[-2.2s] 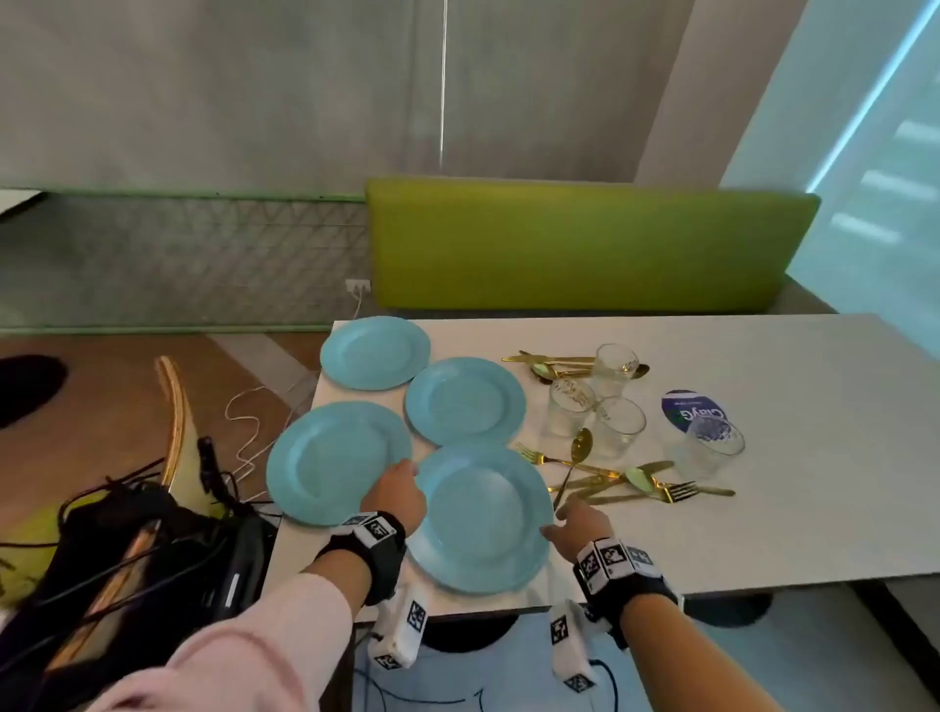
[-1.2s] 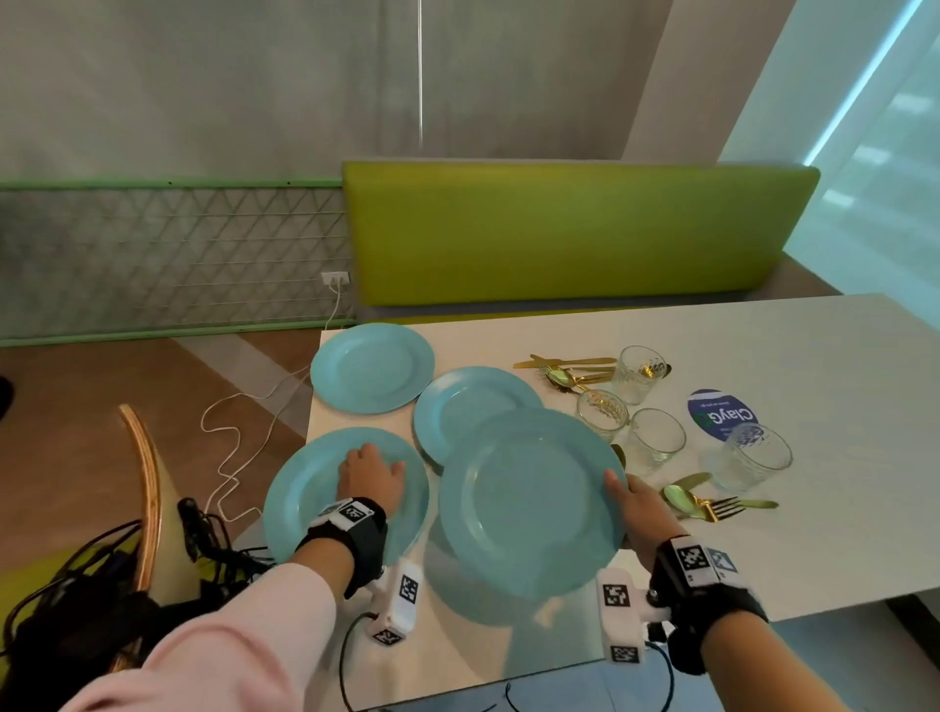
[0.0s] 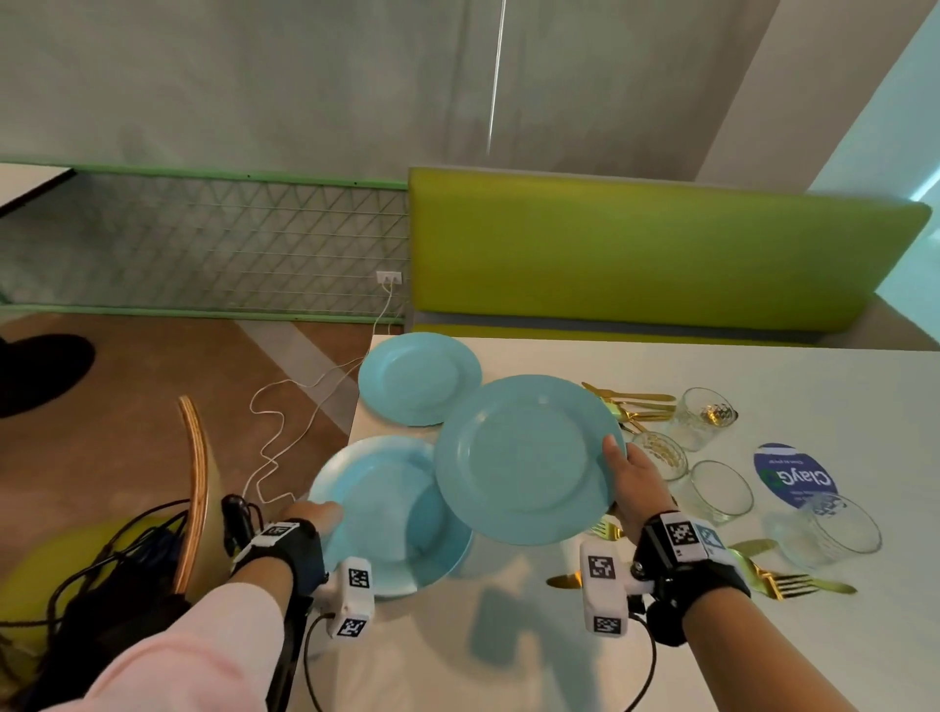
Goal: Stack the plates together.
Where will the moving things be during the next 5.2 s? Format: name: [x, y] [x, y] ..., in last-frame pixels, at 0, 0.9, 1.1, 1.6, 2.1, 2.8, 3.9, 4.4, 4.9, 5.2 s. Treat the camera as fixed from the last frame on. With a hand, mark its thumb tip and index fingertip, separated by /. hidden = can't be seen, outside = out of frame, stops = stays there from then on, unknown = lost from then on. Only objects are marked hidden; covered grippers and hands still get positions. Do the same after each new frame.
light blue plate: [529, 458] [542, 390] [546, 381] [497, 382] [449, 390] [442, 382] hidden hidden hidden hidden
light blue plate: [391, 514] [502, 377] [530, 379] hidden hidden hidden hidden hidden hidden hidden
light blue plate: [543, 463] [543, 463] [543, 463] [543, 463] [530, 446] [586, 307] [503, 358] [523, 372] [527, 385] [533, 380]
light blue plate: [419, 377] [419, 377] [419, 377] [419, 377] [419, 377] [419, 377] [419, 377] [415, 376] [414, 377] [387, 337]
left hand: [342, 516]/[332, 520] [443, 351]/[440, 351] [467, 351]/[464, 346] [425, 359]/[424, 360] [385, 364]/[385, 365] [383, 359]/[382, 361] [424, 353]/[444, 356] [388, 401]/[357, 402] [391, 403]/[376, 405] [349, 357]/[344, 350]
right hand: [603, 434]/[587, 446] [625, 364]/[605, 385] [622, 356]/[612, 374] [584, 378]/[579, 387] [564, 479]/[580, 493] [649, 322]/[649, 339] [574, 369]/[557, 367] [588, 383]/[579, 374] [592, 393]/[585, 385] [597, 389]/[593, 382]

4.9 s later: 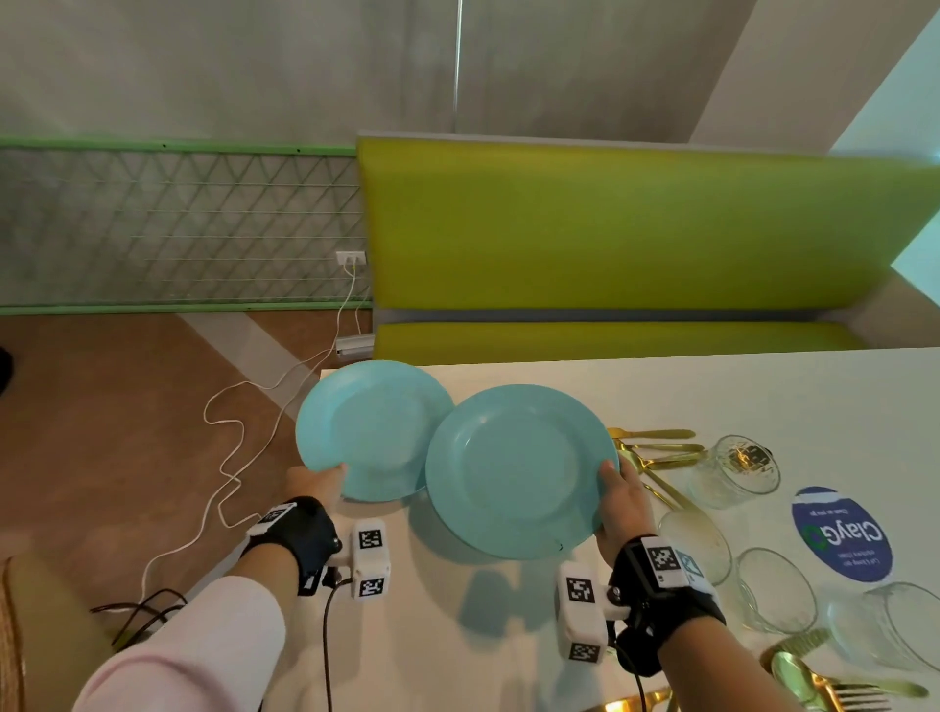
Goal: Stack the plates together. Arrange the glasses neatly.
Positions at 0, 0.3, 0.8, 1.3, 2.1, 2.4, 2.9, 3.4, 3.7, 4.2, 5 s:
light blue plate: [374, 429] [333, 387] [496, 448] [498, 455] [436, 455] [422, 450] [415, 438] stops
clear drinking glass: [692, 546] [692, 546] [692, 546] [692, 546] [692, 546] [692, 546] [692, 546] [692, 546] [692, 546] [686, 552] [661, 523]
left hand: [347, 470]/[328, 468] [282, 423]/[276, 409] [414, 439]/[406, 419] [426, 456]/[411, 432] [377, 470]/[374, 443] [364, 462]/[359, 444] [363, 448]/[347, 435] [471, 436]/[456, 412] [635, 572]/[598, 502] [695, 601]/[644, 517] [685, 561]/[637, 488]
right hand: [603, 461]/[592, 443] [609, 455]/[601, 437] [588, 451]/[574, 432] [596, 456]/[577, 440] [511, 464]/[494, 452] [485, 455]/[483, 448] [459, 449]/[466, 428] [578, 421]/[582, 397] [784, 530]/[790, 502] [758, 649]/[810, 593] [727, 600]/[771, 557]

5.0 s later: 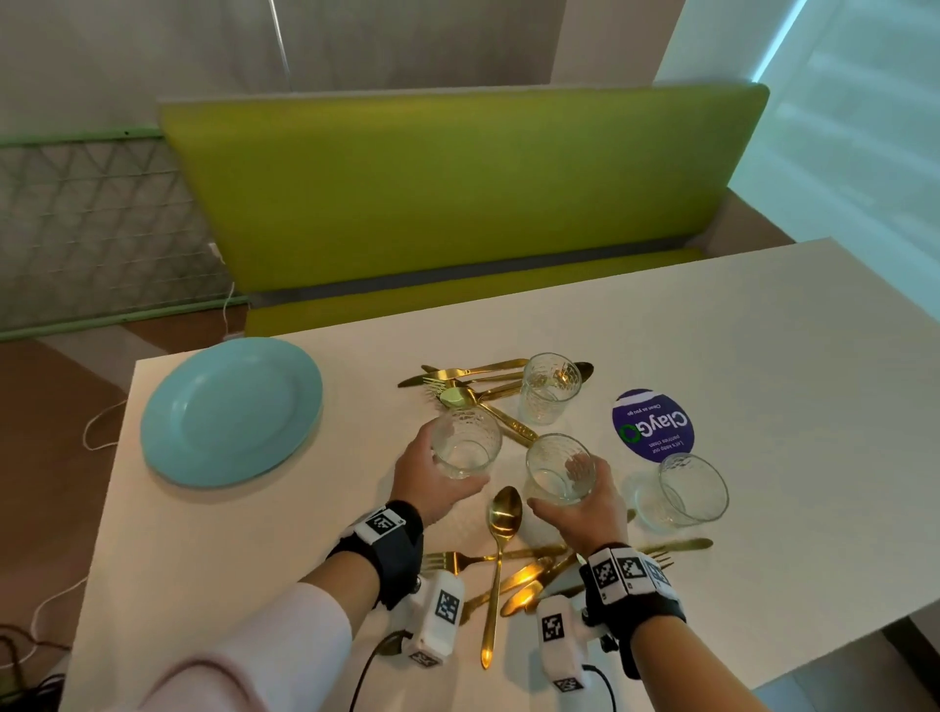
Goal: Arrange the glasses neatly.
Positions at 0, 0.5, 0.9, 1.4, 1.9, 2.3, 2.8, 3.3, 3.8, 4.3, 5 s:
clear drinking glass: [464, 443] [251, 482] [147, 530] [153, 520] [145, 521] stops
clear drinking glass: [560, 471] [382, 438] [262, 493] [234, 501] stops
clear drinking glass: [548, 386] [548, 386] [548, 386] [548, 386] [548, 386] [548, 386] [548, 386] [547, 389] [540, 386] [451, 419] [195, 610]
clear drinking glass: [681, 493] [681, 493] [681, 493] [681, 493] [681, 493] [681, 493] [681, 493] [686, 497] [680, 484] [574, 460] [340, 563]
left hand: [486, 474]/[449, 417] [290, 508]/[238, 469] [187, 555]/[132, 518] [187, 546]/[139, 509] [192, 546]/[102, 508] [300, 479]/[303, 437] [516, 448]/[476, 376] [566, 433]/[518, 364] [556, 414]/[518, 371] [475, 456]/[431, 399] [243, 640]/[170, 605]
right hand: [528, 501]/[573, 456] [361, 479]/[404, 423] [241, 534]/[292, 475] [217, 541]/[269, 478] [231, 549]/[299, 458] [407, 480]/[458, 430] [652, 517]/[747, 527] [640, 499]/[711, 493] [637, 488]/[698, 483] [529, 487]/[592, 452] [306, 621]/[364, 533]

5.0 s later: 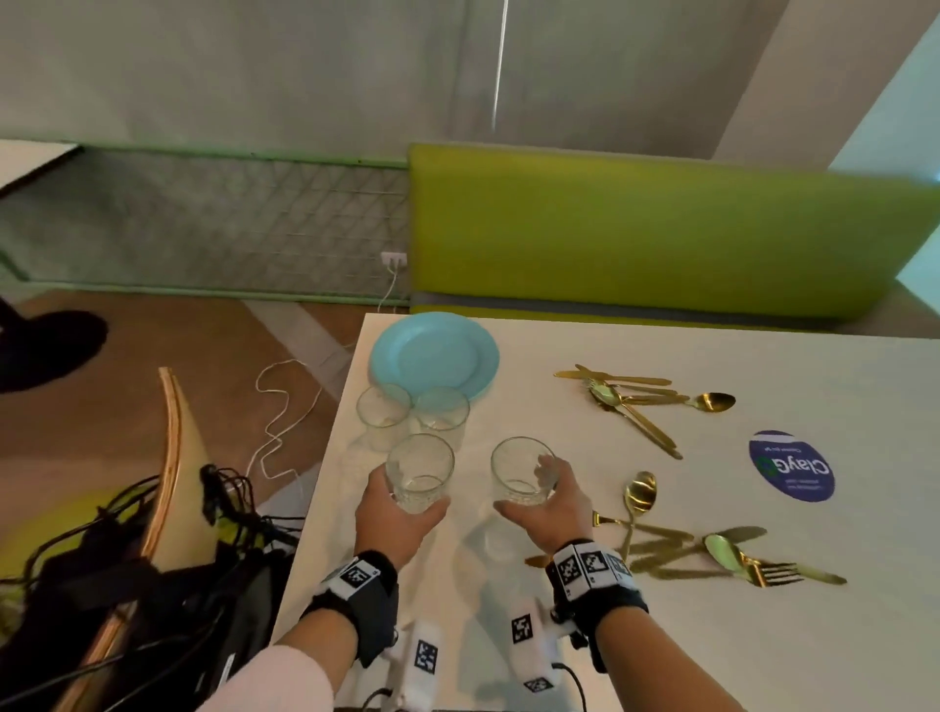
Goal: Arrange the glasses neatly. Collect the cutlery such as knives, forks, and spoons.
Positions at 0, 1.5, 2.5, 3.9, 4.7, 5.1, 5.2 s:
clear drinking glass: [420, 471] [367, 462] stops
clear drinking glass: [521, 473] [438, 457] stops
gold spoon: [634, 511] [634, 511] [646, 476] [682, 425] hidden hidden hidden
gold fork: [632, 526] [632, 526] hidden [695, 441] hidden hidden hidden
gold spoon: [761, 564] [761, 564] [761, 564] [761, 564] [746, 567] [749, 562] [756, 545]
left hand: [449, 501]/[399, 466] [443, 440]/[418, 401] [645, 473]/[634, 481] [667, 442]/[673, 452] [681, 472]/[678, 472] [687, 472]/[684, 472] [689, 467]/[687, 470]
right hand: [494, 503]/[537, 460] [533, 499]/[559, 467] [640, 476]/[640, 489] [670, 454]/[671, 459] [812, 565]/[794, 553] [800, 568]/[793, 564] [812, 559]/[809, 558]

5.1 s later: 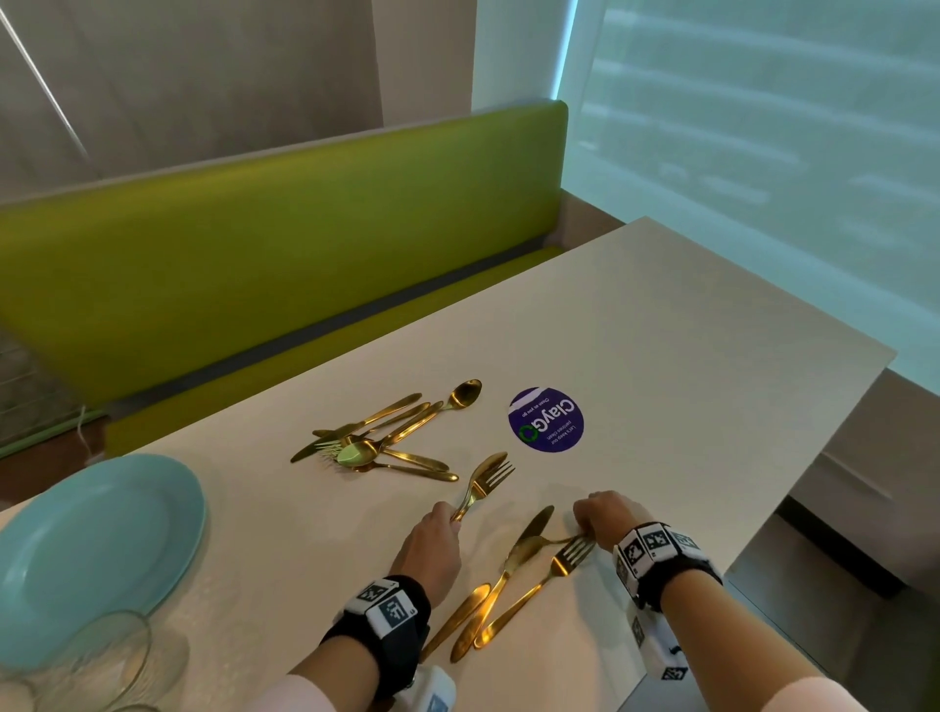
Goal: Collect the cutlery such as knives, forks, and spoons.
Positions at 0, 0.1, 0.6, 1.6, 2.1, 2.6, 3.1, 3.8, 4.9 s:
gold spoon: [551, 542] [548, 525] [504, 468] hidden hidden hidden hidden hidden hidden
gold fork: [539, 586] [539, 586] [539, 586] [540, 582] [440, 495] hidden hidden hidden hidden
gold spoon: [382, 462] [382, 462] [382, 462] [382, 462] [382, 462] [382, 462] [382, 462] [339, 432] hidden
bunch of gold spoons and forks: [476, 489] [478, 481] [481, 457] [432, 494] [413, 473] [342, 465] [294, 453] [298, 444] [280, 470]
left hand: [456, 512]/[458, 506] [456, 507]/[459, 504] [477, 492]/[478, 486] [421, 528]/[422, 535] [414, 502]/[426, 509] [336, 490]/[348, 491] [295, 480]/[309, 492] [307, 465]/[320, 472] [286, 494]/[291, 506]
right hand: [586, 525]/[581, 521] [589, 512]/[587, 514] [491, 519]/[493, 521] [525, 581]/[540, 600] [429, 506]/[439, 519] [365, 491]/[365, 491] [391, 430]/[382, 423] [339, 442]/[343, 446] [395, 461]/[395, 460]

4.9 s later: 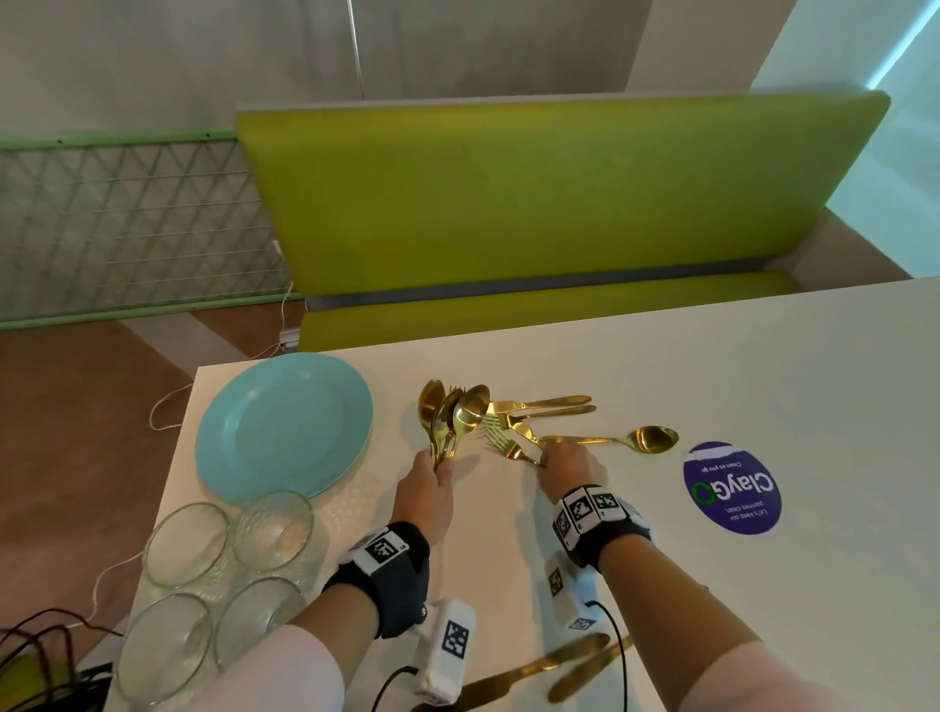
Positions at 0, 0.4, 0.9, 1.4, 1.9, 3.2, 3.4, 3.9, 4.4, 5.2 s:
gold fork: [526, 455] [500, 462] [491, 446] hidden hidden hidden hidden hidden hidden hidden
gold spoon: [617, 440] [617, 440] [617, 440] [613, 440] [617, 441] [469, 420] hidden hidden hidden hidden
gold fork: [540, 415] [540, 415] [540, 415] [540, 415] [540, 415] [540, 415] [523, 420] [521, 417] [455, 421] hidden
bunch of gold spoons and forks: [446, 426] [455, 419] [471, 433] [448, 423] [442, 420] [446, 416] [423, 418] [425, 409] [435, 408] [416, 409]
left hand: [446, 452]/[443, 463] [461, 441]/[467, 454] [472, 454]/[473, 468] [454, 450]/[451, 458] [450, 443]/[450, 460] [452, 438]/[452, 453] [430, 438]/[429, 457] [434, 428]/[437, 448] [445, 424]/[453, 430] [425, 432]/[428, 442]
right hand: [547, 460]/[545, 457] [500, 469]/[501, 474] [496, 469]/[487, 476] [600, 435]/[616, 447] [604, 469]/[602, 452] [466, 453]/[461, 454] [518, 414]/[511, 411] [543, 413]/[541, 417] [455, 421]/[455, 428] [547, 412]/[543, 415]

